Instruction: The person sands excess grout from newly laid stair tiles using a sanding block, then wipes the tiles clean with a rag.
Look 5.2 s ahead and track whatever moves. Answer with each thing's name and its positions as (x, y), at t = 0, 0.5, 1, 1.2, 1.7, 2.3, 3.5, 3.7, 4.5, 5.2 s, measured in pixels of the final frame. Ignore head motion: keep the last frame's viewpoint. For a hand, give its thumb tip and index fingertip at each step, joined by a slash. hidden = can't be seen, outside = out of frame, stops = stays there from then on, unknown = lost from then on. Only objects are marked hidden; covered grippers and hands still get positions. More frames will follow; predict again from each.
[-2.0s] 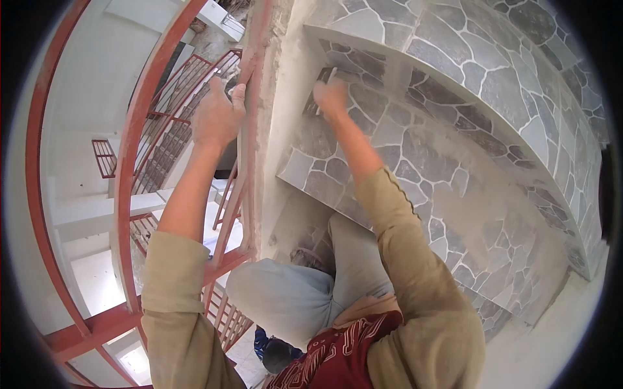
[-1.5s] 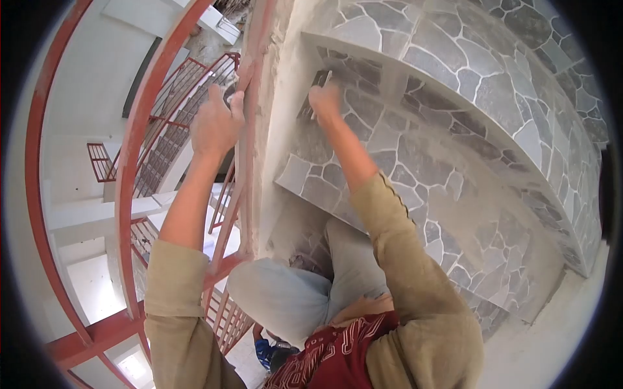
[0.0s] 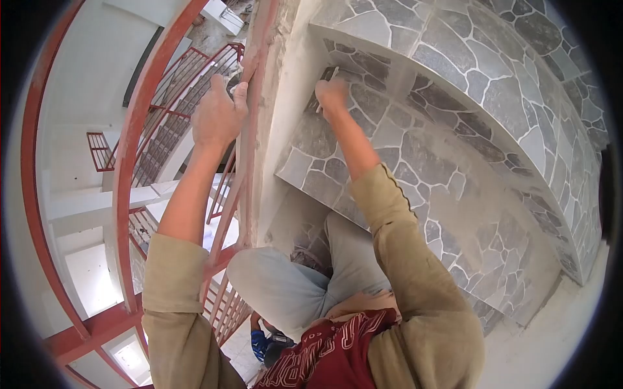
right hand: (323, 85)/(324, 87) (321, 80)/(323, 81) (315, 79)/(319, 82) (313, 77)/(318, 81) (322, 88)/(325, 88) (325, 86)/(326, 87) (320, 84)/(322, 85) (321, 84)/(322, 84) (318, 80)/(320, 84) (310, 76)/(315, 82)

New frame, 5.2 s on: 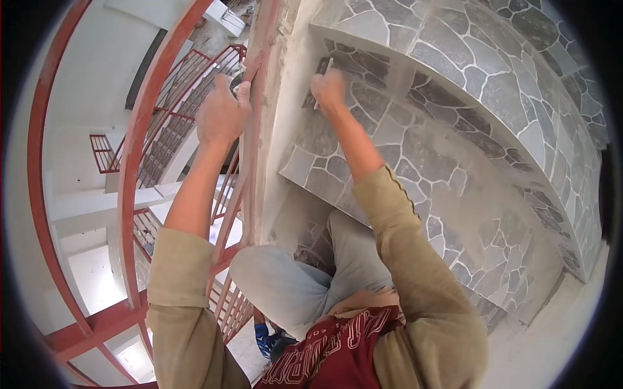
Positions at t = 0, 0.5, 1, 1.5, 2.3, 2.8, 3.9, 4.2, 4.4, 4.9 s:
flat metal scraper with pale handle: (320, 74) (319, 78) (323, 74) (315, 67) (309, 66) (310, 64) (315, 69) stops
right hand: (312, 76)/(317, 81) (312, 86)/(318, 87) (308, 81)/(311, 82) (308, 90)/(324, 70) (317, 81)/(326, 64) (318, 82)/(324, 64) (314, 87)/(329, 68) stops

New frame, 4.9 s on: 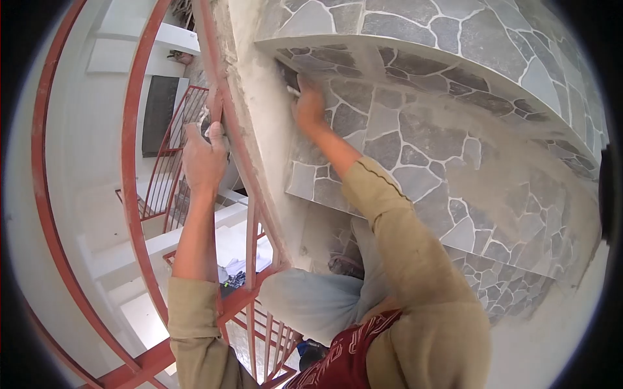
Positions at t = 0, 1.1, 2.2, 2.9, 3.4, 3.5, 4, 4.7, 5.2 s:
flat metal scraper with pale handle: (289, 78) (271, 109) (294, 65) (289, 80) (312, 87) (305, 85) (308, 87) (298, 137) (325, 77)
right hand: (295, 98)/(298, 76) (282, 125)/(284, 113) (295, 74)/(303, 74) (277, 88)/(284, 92) (304, 88)/(311, 90) (299, 90)/(305, 94) (302, 91)/(308, 91) (294, 141)/(301, 141) (348, 80)/(351, 77)

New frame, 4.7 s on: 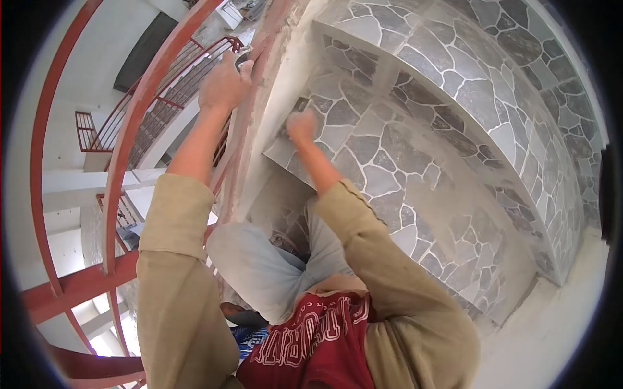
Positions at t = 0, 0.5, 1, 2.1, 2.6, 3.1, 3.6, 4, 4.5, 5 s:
flat metal scraper with pale handle: (296, 111) (348, 73) (335, 75) (322, 82) (376, 113) (445, 168) (507, 104) (501, 101) (499, 100) (497, 97)
black and white patterned rag: (241, 59) (244, 57) (244, 57) (241, 60) (241, 59) (242, 60) (238, 52) (298, 42) (298, 32) (295, 67)
left hand: (248, 63)/(229, 60) (247, 62)/(228, 59) (248, 62)/(229, 59) (252, 61)/(234, 56) (249, 62)/(229, 58) (250, 62)/(230, 59) (245, 55)/(236, 40) (316, 62)/(317, 47) (314, 54)/(317, 45) (311, 86)/(314, 74)
right hand: (292, 113)/(296, 116) (364, 83)/(367, 82) (337, 79)/(337, 81) (324, 96)/(321, 94) (374, 130)/(376, 132) (450, 185)/(444, 178) (508, 116)/(515, 106) (499, 114)/(507, 105) stops

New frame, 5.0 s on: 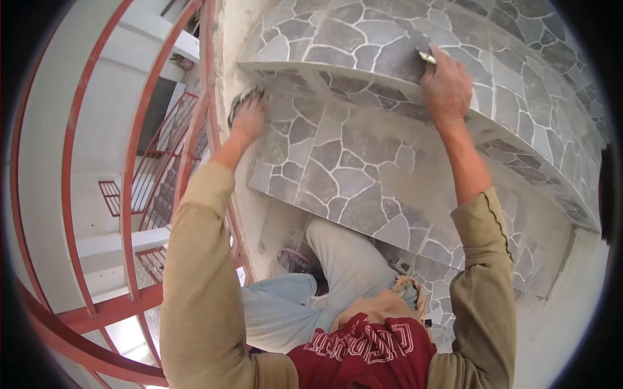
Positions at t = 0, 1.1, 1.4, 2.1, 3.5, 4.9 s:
flat metal scraper with pale handle: (420, 44) (415, 41) (414, 41) (429, 35) (292, 77) (271, 73)
black and white patterned rag: (247, 104) (261, 97) (252, 95) (337, 170) (365, 203) (365, 203)
left hand: (263, 116)/(263, 105) (272, 104)/(277, 98) (264, 105)/(266, 94) (345, 181)/(347, 154) (311, 80)/(281, 72) (279, 74)/(259, 73)
right hand: (430, 64)/(433, 47) (427, 66)/(430, 48) (425, 64)/(428, 46) (438, 48)/(437, 43) (393, 94)/(385, 48) (394, 95)/(384, 50)

